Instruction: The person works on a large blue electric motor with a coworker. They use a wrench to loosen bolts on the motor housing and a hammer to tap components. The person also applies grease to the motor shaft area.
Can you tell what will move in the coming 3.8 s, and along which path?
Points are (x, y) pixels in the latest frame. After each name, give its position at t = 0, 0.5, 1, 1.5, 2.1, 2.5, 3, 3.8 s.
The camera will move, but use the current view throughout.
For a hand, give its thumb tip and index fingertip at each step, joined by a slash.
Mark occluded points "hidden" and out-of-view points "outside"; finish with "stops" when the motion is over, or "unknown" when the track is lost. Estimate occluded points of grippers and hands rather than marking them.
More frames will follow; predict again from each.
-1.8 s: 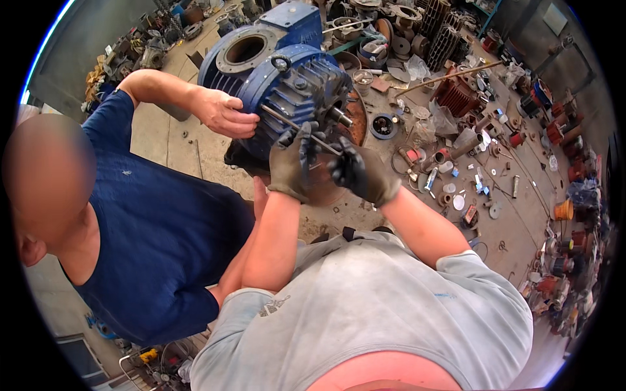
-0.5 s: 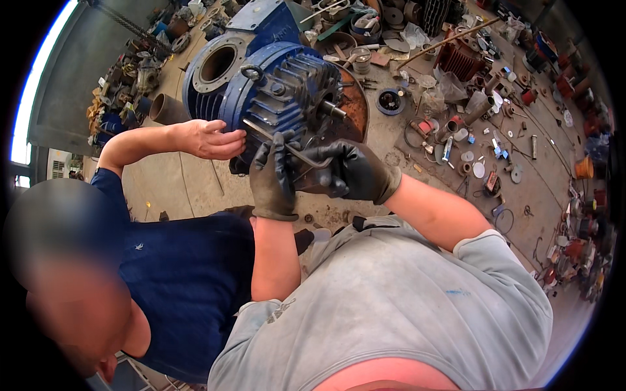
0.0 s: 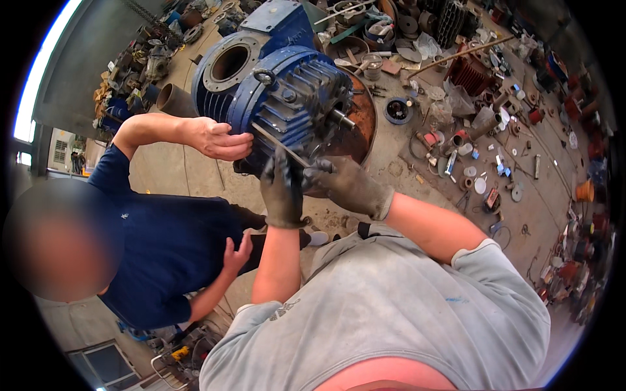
long L-shaped hex key: (282, 146) (292, 147) (285, 153) (284, 143) (282, 149) (322, 160) (360, 61) (341, 71)
left hand: (283, 155)/(297, 152) (346, 175)/(350, 171) (284, 81)/(244, 57) (276, 86)/(251, 76) (282, 79)/(246, 77) (281, 83)/(243, 70) (244, 176)/(240, 177) (205, 168)/(208, 172)
right hand: (312, 185)/(311, 177) (321, 171)/(318, 174) (307, 182)/(301, 182) (305, 159)/(295, 167) (307, 172)/(295, 168) (360, 177)/(351, 174) (351, 66)/(338, 69) (333, 69)/(321, 75)

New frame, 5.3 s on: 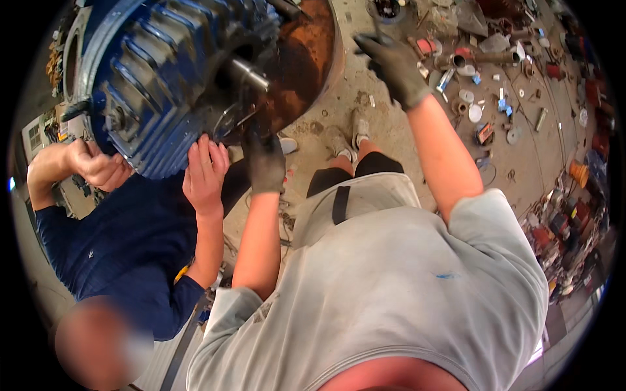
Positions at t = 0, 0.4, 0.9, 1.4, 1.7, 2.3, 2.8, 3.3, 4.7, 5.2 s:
long L-shaped hex key: (378, 34) (444, 148) (402, 163) (391, 176) (387, 171) (404, 199) (432, 198) (388, 115) (323, 7) (301, 13)
dark socket-head bolt: hidden hidden (333, 156) (333, 156) (332, 157) (372, 179) (401, 173) (339, 75) outside outside
left hand: (275, 136)/(257, 123) (262, 159)/(248, 151) (323, 206)/(313, 203) (336, 151)/(321, 151) (331, 143)/(330, 143) (375, 179)/(377, 176) (391, 167)/(392, 169) (316, 58)/(333, 64) outside (298, 17)/(316, 6)
right hand: (364, 43)/(357, 39) (444, 150)/(435, 139) (406, 176)/(399, 172) (394, 186)/(391, 185) (392, 182)/(390, 180) (422, 219)/(417, 208) (452, 225)/(447, 211) (425, 144)/(412, 128) (362, 39)/(350, 20) (336, 40)/(327, 43)

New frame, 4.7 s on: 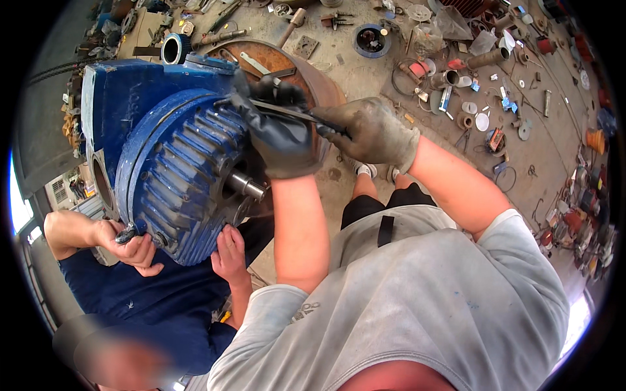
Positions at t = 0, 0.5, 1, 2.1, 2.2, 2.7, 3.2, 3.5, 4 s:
long L-shaped hex key: (289, 112) (272, 122) (273, 127) (274, 119) stops
left hand: (239, 99)/(246, 72) (270, 129)/(285, 104) (254, 124)/(270, 109) (261, 111)/(275, 101) (262, 115)/(274, 101) (277, 110)/(281, 96) (270, 110)/(275, 94) (272, 108)/(278, 95) (282, 116)/(286, 102)
right hand: (329, 133)/(315, 117) (305, 145)/(301, 144) (320, 163)/(315, 139) (320, 148)/(317, 140) (323, 147)/(322, 138) (321, 137)/(321, 155) (325, 122)/(327, 121) (319, 147)/(312, 152) (322, 135)/(331, 128)

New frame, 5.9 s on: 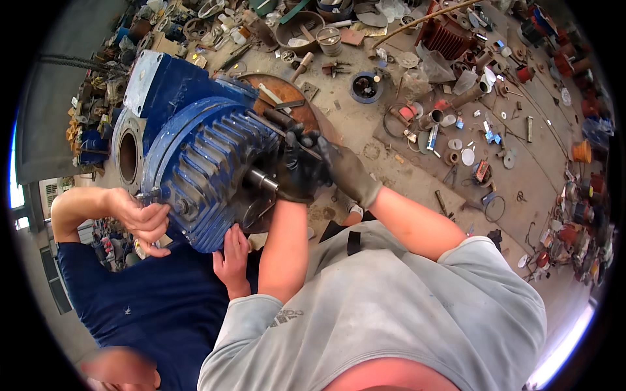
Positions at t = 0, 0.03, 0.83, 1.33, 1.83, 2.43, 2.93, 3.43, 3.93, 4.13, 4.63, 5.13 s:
left hand: (287, 138)/(299, 126) (288, 137)/(299, 125) (288, 138)/(299, 128) (285, 136)/(295, 126) (292, 136)/(294, 126) (282, 144)/(287, 134) (289, 140)/(290, 128) (287, 134)/(287, 122) (277, 147)/(285, 136) (280, 145)/(286, 130) (283, 139)/(291, 128) (283, 142)/(296, 127)
right hand: (320, 147)/(318, 157) (321, 149)/(323, 154) (318, 161)/(324, 154) (324, 148)/(328, 144) (326, 171)/(331, 139) (318, 155)/(306, 162) (324, 148)/(320, 138) (323, 149)/(333, 136) (313, 148)/(306, 167) (312, 149)/(319, 154) (321, 156)/(326, 163) (315, 149)/(307, 162)

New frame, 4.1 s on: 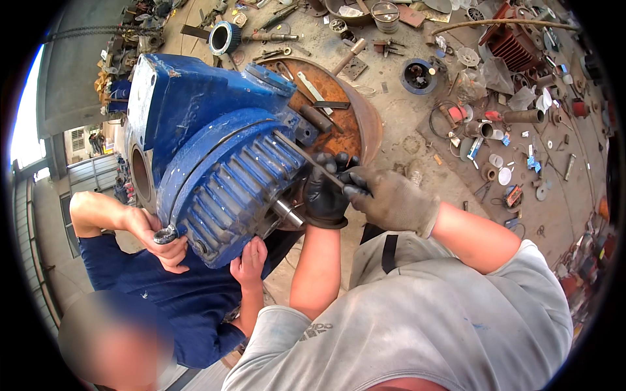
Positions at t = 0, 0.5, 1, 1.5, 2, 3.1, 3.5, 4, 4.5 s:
long L-shaped hex key: (313, 162) (321, 162) (318, 163) (318, 164) (321, 166) (312, 160) (383, 202) (383, 268) (377, 248)
left hand: (312, 172)/(321, 157) (316, 164)/(327, 155) (316, 169)/(334, 151) (318, 164)/(335, 148) (313, 165)/(332, 158) (322, 251)/(329, 240) (345, 288)/(346, 284) (349, 286)/(354, 286) (366, 252)/(356, 250)
right hand: (347, 192)/(354, 190) (355, 196)/(359, 198) (350, 190)/(339, 198) (349, 205)/(351, 190) (350, 187)/(347, 188) (341, 173)/(332, 188) (406, 227)/(392, 222) (402, 288)/(398, 279) (383, 259)/(381, 257)

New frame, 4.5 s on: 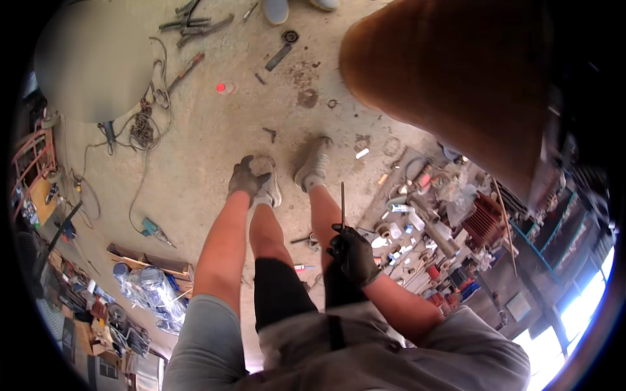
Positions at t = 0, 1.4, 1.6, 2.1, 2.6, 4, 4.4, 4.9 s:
long L-shaped hex key: (342, 213) (501, 376) (529, 370) hidden hidden (600, 192) hidden (610, 218)
dark socket-head bolt: (271, 134) (507, 377) (555, 357) hidden hidden hidden hidden hidden
left hand: (267, 174)/(249, 153) outside/(510, 374) unknown
right hand: (340, 237)/(334, 229) (488, 387)/(496, 375) (512, 380)/(519, 368) unknown

